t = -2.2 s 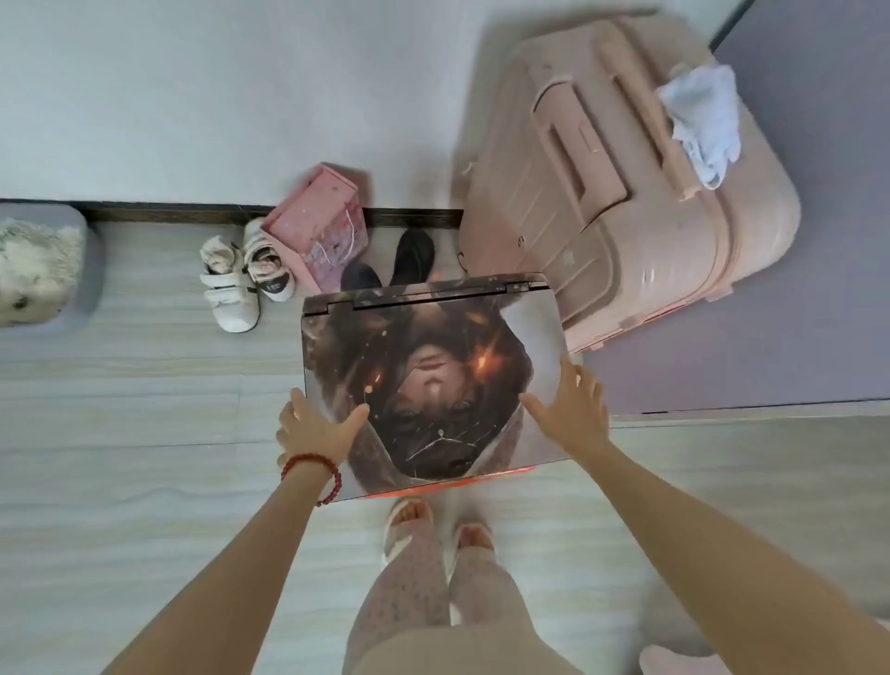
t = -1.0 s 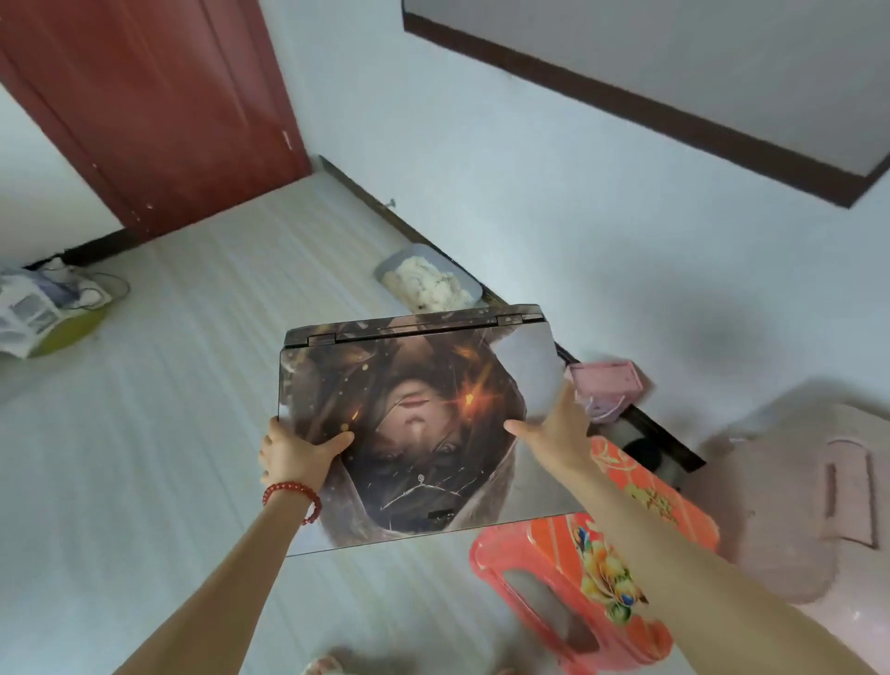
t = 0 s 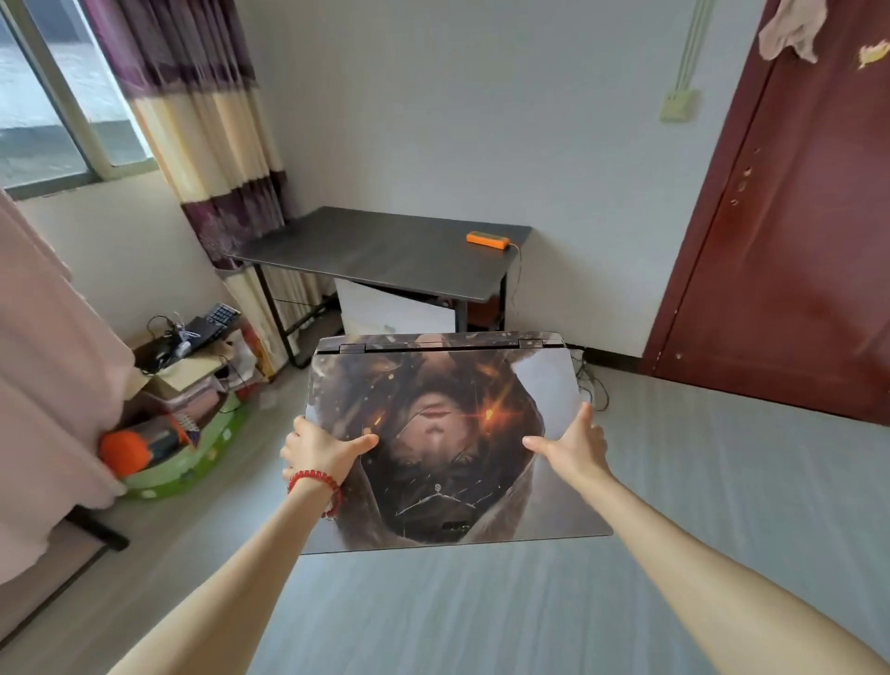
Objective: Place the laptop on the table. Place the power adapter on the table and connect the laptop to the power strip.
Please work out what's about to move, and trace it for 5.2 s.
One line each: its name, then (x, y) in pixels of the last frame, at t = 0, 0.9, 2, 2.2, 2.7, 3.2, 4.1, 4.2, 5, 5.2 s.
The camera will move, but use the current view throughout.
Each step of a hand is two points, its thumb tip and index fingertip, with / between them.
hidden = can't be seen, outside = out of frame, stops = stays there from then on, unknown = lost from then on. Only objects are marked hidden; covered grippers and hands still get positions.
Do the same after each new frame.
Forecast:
laptop with printed portrait lid: (448, 441) (359, 278) (393, 276) (394, 277) (394, 277) (399, 256) stops
black power adapter with cables: hidden (167, 355) (167, 355) (167, 355) (167, 355) (167, 355) (167, 355) (167, 355) (166, 342) (152, 322)
left hand: (377, 430)/(314, 428) (313, 233)/(282, 237) (360, 230)/(347, 230) (363, 232)/(349, 233) (363, 233)/(349, 231) (334, 216)/(329, 213) (171, 314)/(155, 318) (176, 327)/(154, 331) (178, 335)/(168, 334) (167, 323)/(155, 322)
right hand: (522, 439)/(583, 404) (378, 237)/(407, 228) (396, 234)/(414, 234) (400, 234)/(417, 234) (400, 236)/(420, 236) (361, 217)/(366, 218) (199, 286)/(197, 291) (196, 298)/(194, 302) (179, 302)/(171, 298) (172, 304)/(151, 297)

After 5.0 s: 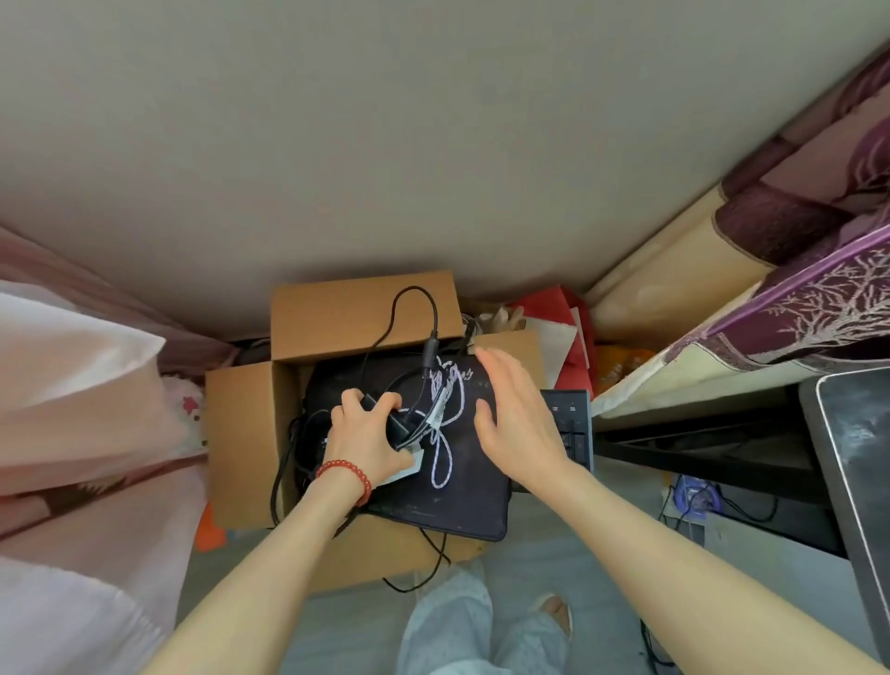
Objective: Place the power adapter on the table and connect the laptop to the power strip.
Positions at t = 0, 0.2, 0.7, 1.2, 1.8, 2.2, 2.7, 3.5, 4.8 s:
black power adapter with cables: (375, 431) (359, 424) (370, 418) (371, 413) (387, 375) (370, 308) hidden hidden outside
left hand: (406, 452)/(397, 404) (398, 437)/(386, 384) (399, 399)/(383, 357) (399, 408)/(387, 360) (421, 388)/(403, 332) (409, 360)/(394, 244) unknown
right hand: (480, 395)/(479, 342) (455, 401)/(420, 334) (468, 344)/(458, 342) (474, 381)/(445, 335) (500, 334)/(496, 321) (582, 301)/(563, 285) unknown

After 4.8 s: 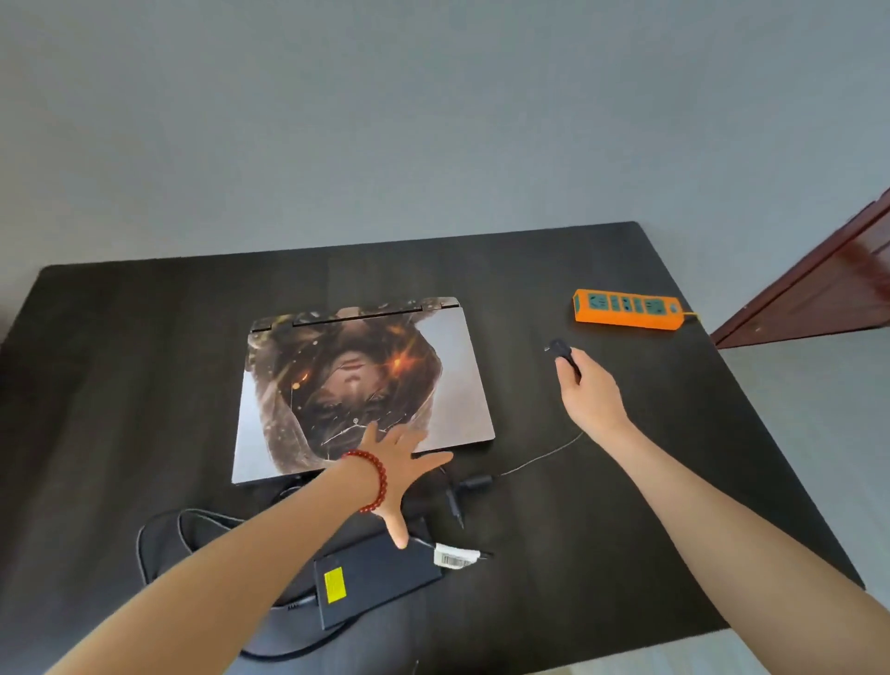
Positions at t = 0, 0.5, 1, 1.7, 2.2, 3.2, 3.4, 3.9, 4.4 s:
black power adapter with cables: (375, 571) (404, 482) (480, 386) (490, 379) (489, 383) (491, 385) (491, 384) (371, 448) (377, 563)
left hand: (401, 537)/(447, 448) (405, 329)/(401, 310) (383, 309)/(381, 307) (381, 303)/(386, 314) (377, 308)/(383, 314) (377, 310)/(381, 307) (376, 308)/(381, 307) (357, 323)/(355, 307) (342, 509)/(319, 475)
right hand: (559, 359)/(556, 357) (519, 253)/(520, 246) (432, 277)/(425, 274) (420, 287)/(411, 289) (402, 291)/(395, 295) (405, 299)/(395, 302) (405, 299)/(396, 304) (416, 306)/(410, 291) (408, 499)/(404, 461)

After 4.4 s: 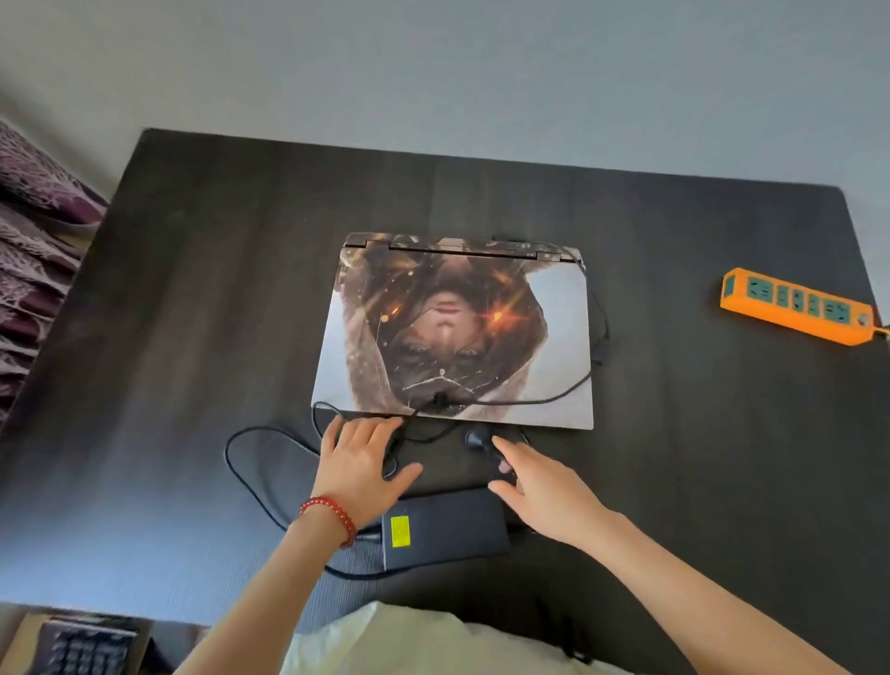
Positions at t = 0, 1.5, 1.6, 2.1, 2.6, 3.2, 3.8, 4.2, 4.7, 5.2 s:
black power adapter with cables: (444, 527) outside outside (766, 214) (744, 225) (788, 209) (775, 210) (778, 210) (765, 213) (770, 212)
left hand: (418, 466)/(398, 422) outside outside (701, 170)/(679, 160) (713, 230)/(710, 228) (777, 181)/(779, 148) (771, 228)/(754, 209) (734, 258)/(746, 230) (737, 305)/(729, 263) (737, 305)/(727, 265)
right hand: (488, 476)/(488, 431) outside outside (766, 242)/(772, 184) (768, 238)/(771, 194) outside outside (841, 246)/(817, 245) (800, 269)/(781, 274) (797, 274)/(782, 274)

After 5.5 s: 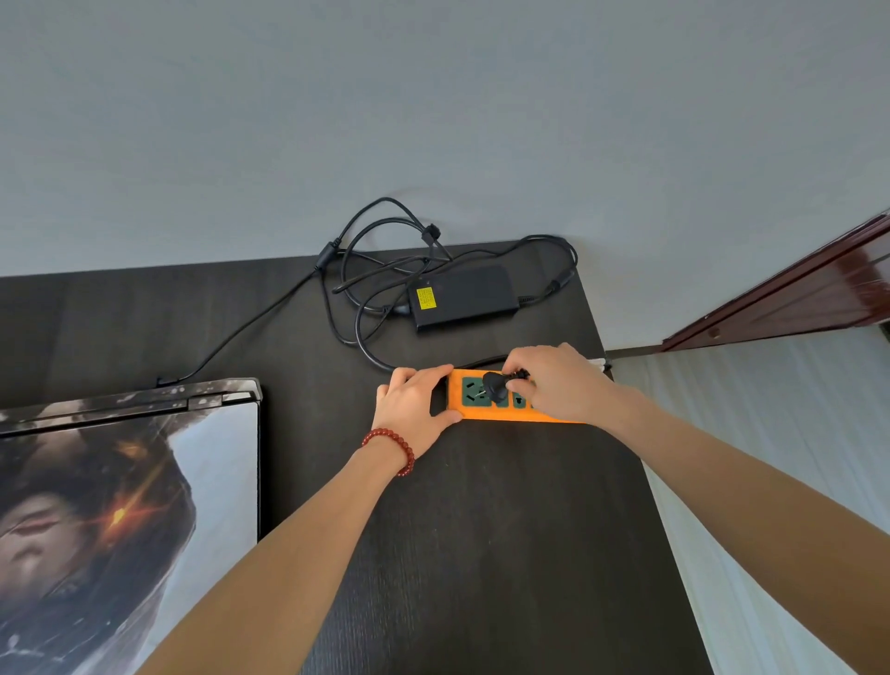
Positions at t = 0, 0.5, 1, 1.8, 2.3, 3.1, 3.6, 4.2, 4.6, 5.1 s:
left hand: (459, 406)/(447, 357) (465, 417)/(473, 387) (558, 455)/(563, 430) (459, 366)/(449, 367) (476, 374)/(457, 363) (482, 379)/(460, 376) (484, 380)/(468, 377) (479, 387)/(465, 384) (444, 433)/(421, 390) outside
right hand: (505, 376)/(500, 369) (556, 412)/(555, 405) (615, 421)/(603, 424) (517, 399)/(518, 360) (516, 398)/(516, 359) (515, 403)/(518, 362) (516, 405)/(518, 364) (516, 400)/(512, 360) (513, 443)/(512, 409) outside

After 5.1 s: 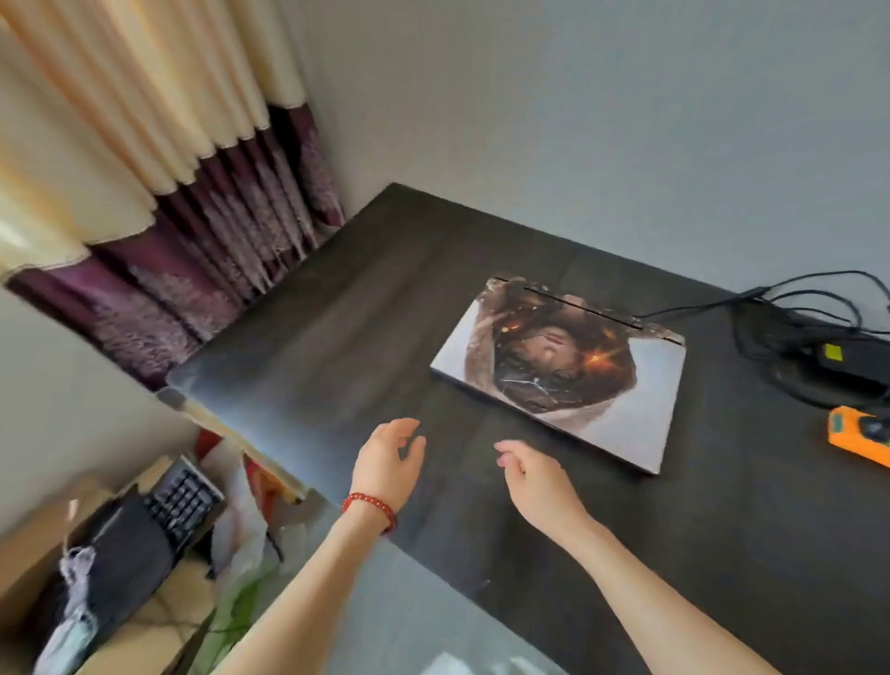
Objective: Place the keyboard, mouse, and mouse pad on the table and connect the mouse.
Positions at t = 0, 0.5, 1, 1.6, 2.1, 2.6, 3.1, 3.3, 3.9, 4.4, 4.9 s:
black keyboard: (178, 504) (178, 504) (178, 504) (175, 519) (180, 527) (95, 567) outside outside (299, 409) (540, 492) (543, 520)
white wired mouse: (65, 647) (65, 647) outside (94, 650) (123, 634) (24, 668) hidden hidden hidden (356, 418) (460, 451)
black mouse pad with green print: (104, 578) (104, 578) (104, 578) (104, 578) (82, 614) outside outside outside (116, 421) (379, 460) (420, 449)
left hand: (419, 439)/(418, 425) outside/(7, 645) (45, 641)/(9, 649) (60, 589)/(64, 585) (137, 559)/(115, 563) outside outside outside (87, 385)/(77, 374) (389, 456)/(398, 440) (489, 469)/(499, 456)
right hand: (507, 455)/(492, 443) (126, 553)/(120, 553) (108, 530)/(105, 519) (136, 514)/(129, 503) (157, 509)/(167, 469) (81, 519)/(103, 504) outside outside (302, 370)/(324, 339) (683, 519)/(673, 515) (677, 554)/(681, 569)

